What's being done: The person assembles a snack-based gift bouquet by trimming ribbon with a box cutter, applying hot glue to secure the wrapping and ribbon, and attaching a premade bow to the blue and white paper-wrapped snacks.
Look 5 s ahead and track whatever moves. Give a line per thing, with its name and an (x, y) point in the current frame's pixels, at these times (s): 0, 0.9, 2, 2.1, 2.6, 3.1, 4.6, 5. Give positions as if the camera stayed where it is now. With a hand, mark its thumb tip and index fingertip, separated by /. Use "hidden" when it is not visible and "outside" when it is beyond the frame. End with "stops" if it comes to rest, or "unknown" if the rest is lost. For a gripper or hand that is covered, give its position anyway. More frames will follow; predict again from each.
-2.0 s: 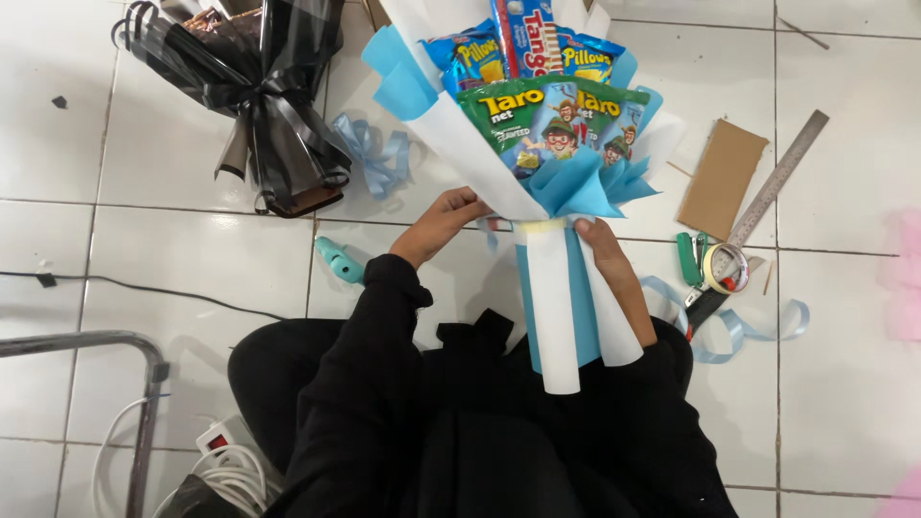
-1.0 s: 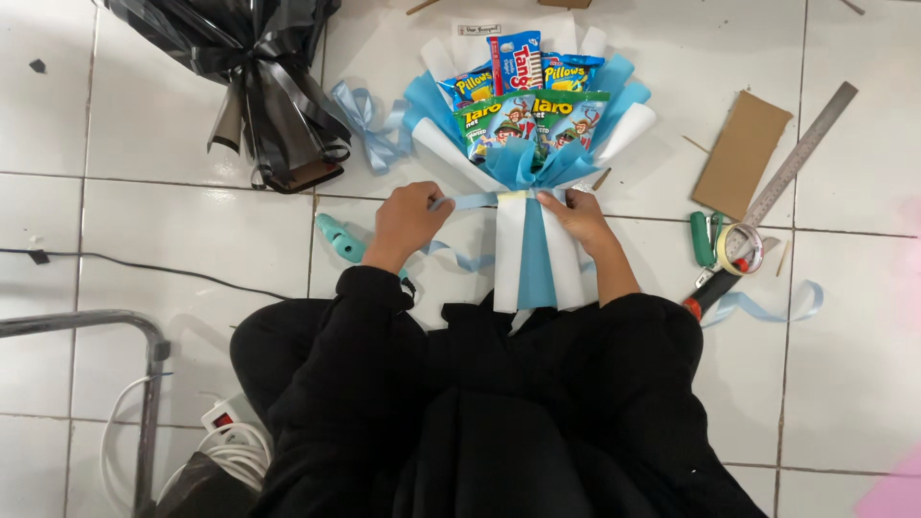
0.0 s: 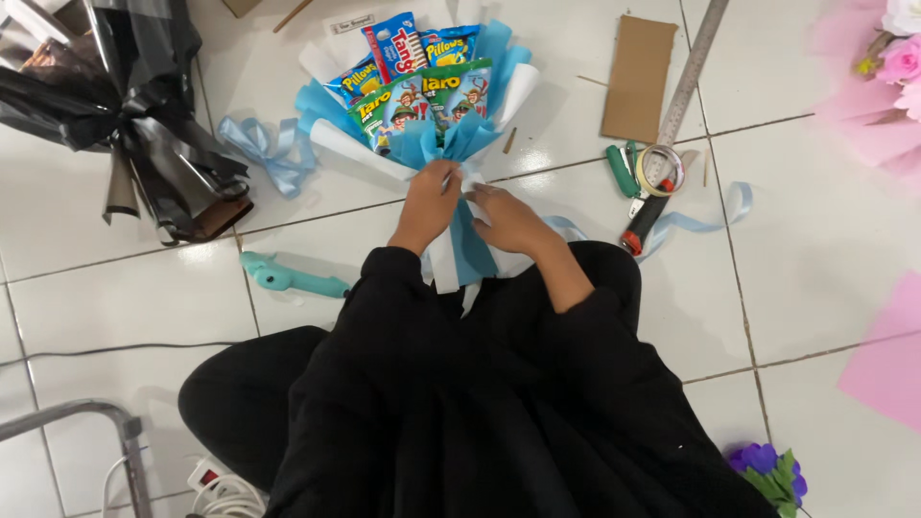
long light blue ribbon: (655, 235) (581, 234) (614, 256) (611, 254) (586, 249) (556, 234) (597, 238) (592, 237)
red and black box cutter: (651, 211) (689, 220) (514, 243) (512, 250) (488, 271) (437, 254) (493, 209) (486, 210)
left hand: (454, 172)/(460, 170) (415, 193)/(419, 190) (381, 208)/(387, 204) (378, 208)/(384, 203) (382, 214)/(385, 217) (370, 210)/(379, 208) (427, 186)/(432, 168) (436, 170)/(430, 169)
right hand: (473, 218)/(464, 196) (663, 239)/(688, 236) (508, 233)/(501, 222) (502, 241)/(494, 233) (479, 258)/(476, 261) (438, 255)/(424, 230) (487, 221)/(478, 205) (486, 227)/(483, 197)

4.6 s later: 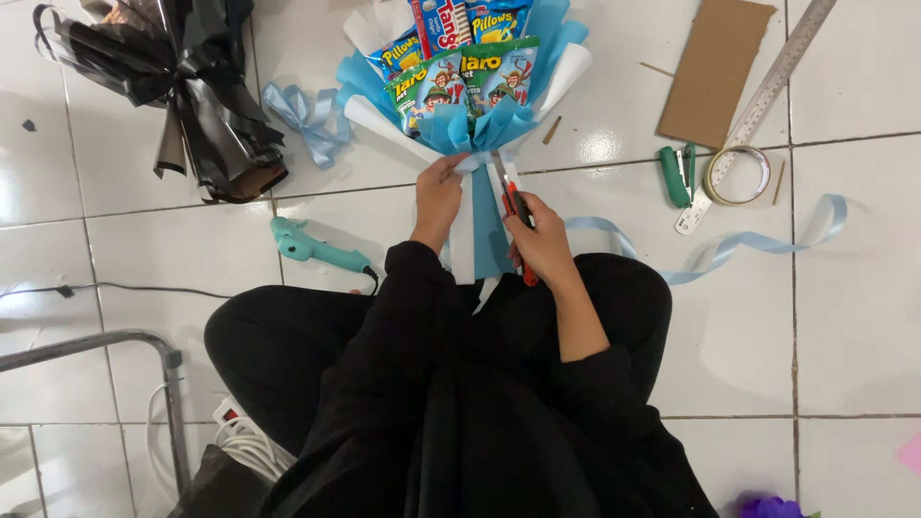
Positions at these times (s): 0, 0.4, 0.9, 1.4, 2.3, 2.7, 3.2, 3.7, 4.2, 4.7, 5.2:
blue and white snack bouquet: (465, 118) (464, 115) (466, 114) (456, 121) (455, 127) (449, 127) (444, 128) (446, 128) (447, 125) (444, 124) (438, 124)
long light blue ribbon: (633, 252) (629, 249) (627, 245) (608, 246) (583, 240) (573, 240) (569, 241) (574, 240) (588, 239) stops
red and black box cutter: (517, 209) (511, 208) (498, 209) (486, 213) (467, 197) (464, 197) (465, 201) (466, 203) (467, 199) (467, 198) (451, 182)
left hand: (458, 173)/(467, 155) (470, 157)/(465, 155) (468, 155)/(462, 154) (444, 181)/(448, 163) (441, 165)/(445, 170) (440, 166)/(444, 171) (432, 166)/(438, 171) (432, 167)/(435, 171) (437, 167)/(440, 172) (440, 166)/(443, 173) (433, 163)/(438, 172)
right hand: (511, 221)/(505, 201) (509, 226)/(512, 192) (495, 222)/(505, 195) (483, 222)/(490, 196) (465, 209)/(469, 187) (459, 207)/(466, 188) (459, 210)/(469, 192) (460, 214)/(470, 195) (462, 211)/(471, 189) (462, 208)/(473, 187) (446, 193)/(456, 173)

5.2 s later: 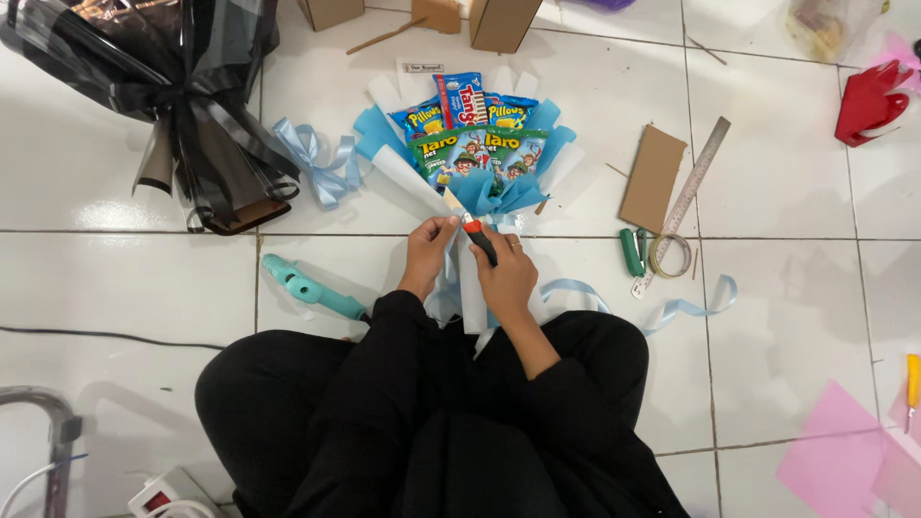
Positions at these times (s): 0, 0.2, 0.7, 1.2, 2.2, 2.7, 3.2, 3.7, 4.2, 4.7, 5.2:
long light blue ribbon: (597, 299) (601, 301) (603, 301) (664, 326) (601, 309) (603, 315) (664, 336) (669, 350) (666, 336) stops
red and black box cutter: (478, 236) (480, 239) (479, 238) (556, 255) (485, 264) (500, 263) (516, 264) (521, 253) (543, 244) (584, 250) (571, 249)
left hand: (456, 217)/(457, 226) (450, 214)/(454, 222) (448, 216)/(453, 225) (451, 215)/(455, 221) (447, 237)/(452, 233) (459, 247)/(482, 223) (444, 229)/(453, 205) (478, 245)/(500, 214) (478, 217)/(484, 232) (448, 269)/(449, 239) (531, 257)/(535, 228)
right hand: (473, 245)/(483, 229) (476, 252)/(485, 234) (476, 247)/(485, 230) (547, 270)/(560, 248) (472, 242)/(458, 226) (493, 239)/(466, 234) (506, 278)/(516, 256) (504, 263)/(522, 242) (530, 247)/(545, 236) (579, 251)/(597, 238) (551, 348)/(544, 331)

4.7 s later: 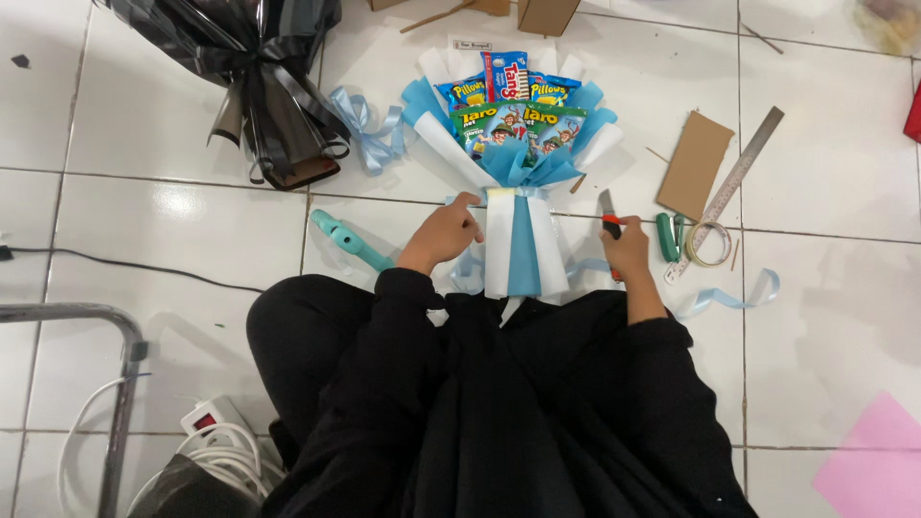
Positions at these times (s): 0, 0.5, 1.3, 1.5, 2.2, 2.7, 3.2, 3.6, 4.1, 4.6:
long light blue ribbon: (688, 308) (676, 296) (813, 237) (822, 237) (668, 204) (641, 190) stops
teal hot glue gun: (348, 240) (348, 240) (348, 240) (348, 240) (348, 240) (348, 240) (320, 258) (315, 262) (505, 236) (562, 223)
left hand: (473, 227)/(476, 201) (552, 210)/(558, 184) (550, 297)/(554, 266) (591, 306)/(579, 300) (457, 220)/(452, 217) (486, 243)/(474, 234) (348, 269)/(334, 265) (266, 271)/(230, 269) (395, 219)/(391, 204) (494, 237)/(500, 217)
right hand: (606, 230)/(625, 219) (566, 301)/(561, 285) unknown

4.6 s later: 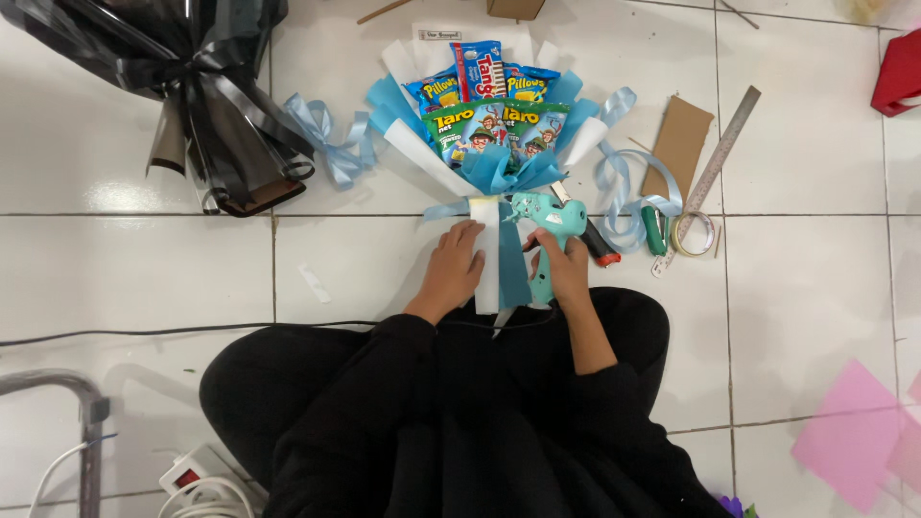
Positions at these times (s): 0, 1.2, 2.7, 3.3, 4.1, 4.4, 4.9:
teal hot glue gun: (550, 230) (548, 224) (348, 261) stops
short light blue ribbon strip: (448, 211) (448, 211) (448, 211) (457, 205) (476, 203) (501, 198) (510, 196)
left hand: (479, 250)/(483, 227) (479, 257)/(483, 230) (445, 243)/(425, 209) (440, 204)/(433, 212) (472, 206)/(466, 212) (493, 198)/(490, 199) (500, 191)/(497, 214)
right hand: (538, 225)/(527, 242) (537, 224)/(527, 245) (482, 240)/(493, 229) (471, 240)/(514, 217) (479, 248)/(513, 222) (498, 242)/(513, 218) (508, 206)/(517, 206)

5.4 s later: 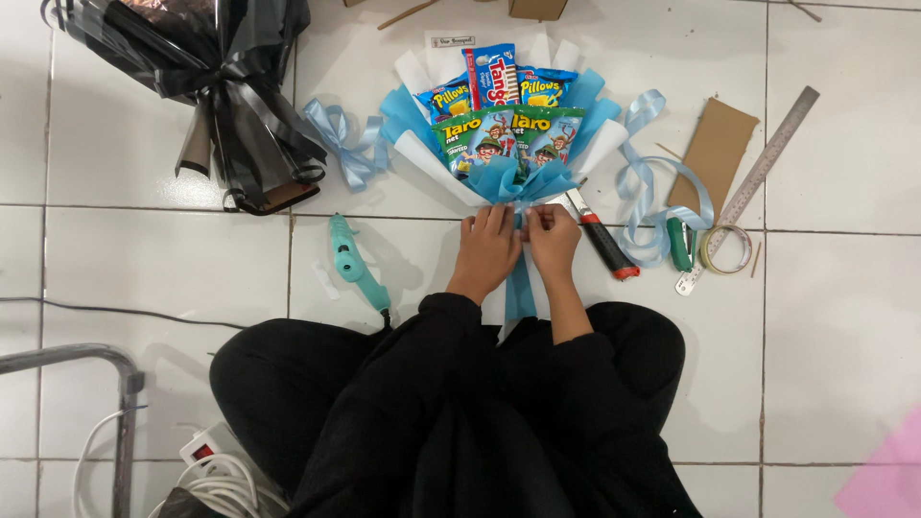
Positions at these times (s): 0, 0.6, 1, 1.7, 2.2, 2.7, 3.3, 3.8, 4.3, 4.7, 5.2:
blue and white snack bouquet: (504, 164) (505, 167) (507, 170) (506, 164) (505, 165) (501, 166) (542, 187) (482, 170) (481, 165) (489, 167) (494, 166)
short light blue ribbon strip: (520, 210) (525, 209) (520, 209) (517, 206) (509, 205) (503, 205) (527, 259) (488, 233) (485, 229) (477, 238) (470, 240)
left hand: (517, 233)/(512, 209) (522, 244)/(512, 206) (495, 244)/(492, 211) (499, 205)/(481, 211) (500, 199)/(488, 216) (489, 209)/(459, 204) (528, 299)/(490, 250) (475, 251)/(469, 237) (473, 247)/(467, 230) (478, 255)/(469, 236) (483, 256)/(470, 239)
right hand: (526, 212)/(532, 215) (552, 215)/(554, 214) (558, 236)/(544, 214) (546, 212)/(548, 212) (517, 204)/(515, 213) (528, 207)/(526, 207) (512, 276)/(565, 236) (462, 297)/(483, 263) (454, 295)/(490, 231) (476, 298)/(481, 227) (485, 244)/(479, 236)

